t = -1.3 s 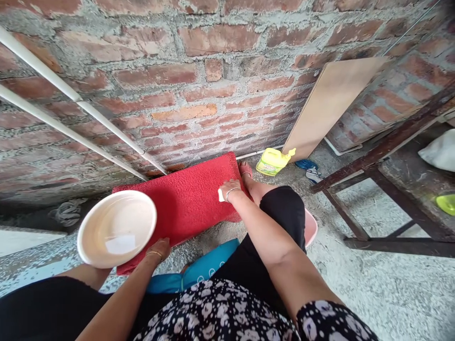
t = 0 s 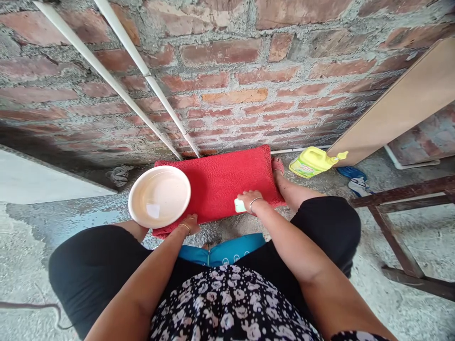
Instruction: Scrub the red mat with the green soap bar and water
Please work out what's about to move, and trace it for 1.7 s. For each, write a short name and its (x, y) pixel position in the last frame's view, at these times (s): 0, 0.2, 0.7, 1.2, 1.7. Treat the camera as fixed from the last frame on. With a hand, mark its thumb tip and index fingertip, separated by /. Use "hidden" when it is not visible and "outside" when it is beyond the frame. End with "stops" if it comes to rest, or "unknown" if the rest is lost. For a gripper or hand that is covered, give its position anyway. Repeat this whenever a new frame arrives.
green soap bar: (240, 205) (255, 199) (253, 193) (257, 177) (268, 169)
right hand: (247, 210)/(241, 201) (257, 207)/(251, 196) (258, 199)/(252, 190) (260, 182)/(257, 175) (271, 172)/(267, 166)

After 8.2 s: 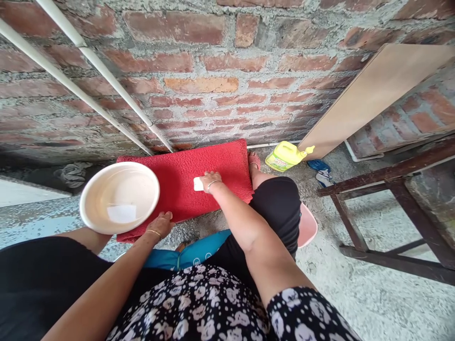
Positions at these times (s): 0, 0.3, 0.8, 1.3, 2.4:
green soap bar: hidden (201, 173) (212, 168) (218, 167) (216, 156)
left hand: (174, 222)/(172, 219) (173, 220)/(171, 214) (178, 218)/(170, 210) (179, 219)/(170, 211) (181, 216)/(174, 211)

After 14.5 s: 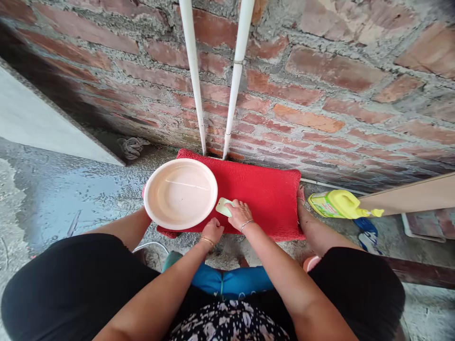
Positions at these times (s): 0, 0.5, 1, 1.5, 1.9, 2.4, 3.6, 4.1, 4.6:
green soap bar: (225, 207) (246, 211) (261, 217) (299, 215) (298, 221) (249, 214) (259, 201) (248, 189) (260, 210)
left hand: (225, 227)/(222, 225) (216, 233)/(210, 224) (216, 230)/(211, 225) (216, 230)/(211, 225) (216, 230)/(211, 225) (252, 220)/(253, 218) (217, 229)/(210, 220) (217, 229)/(210, 221) (258, 221)/(262, 224)
right hand: (235, 216)/(230, 206) (255, 221)/(251, 210) (278, 228)/(273, 215) (299, 224)/(301, 215) (292, 226)/(296, 223) (249, 231)/(252, 218) (266, 209)/(261, 199) (255, 196)/(252, 187) (258, 222)/(265, 211)

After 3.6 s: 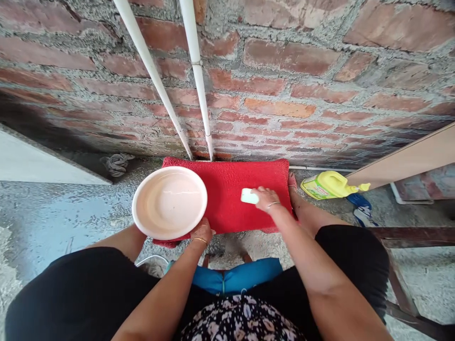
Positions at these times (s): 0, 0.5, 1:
green soap bar: (250, 196) (238, 187) (248, 206)
left hand: (213, 232)/(205, 224) (213, 231)/(206, 225) (247, 217)/(253, 218)
right hand: (258, 203)/(252, 194) (245, 193)/(240, 184) (247, 218)/(254, 206)

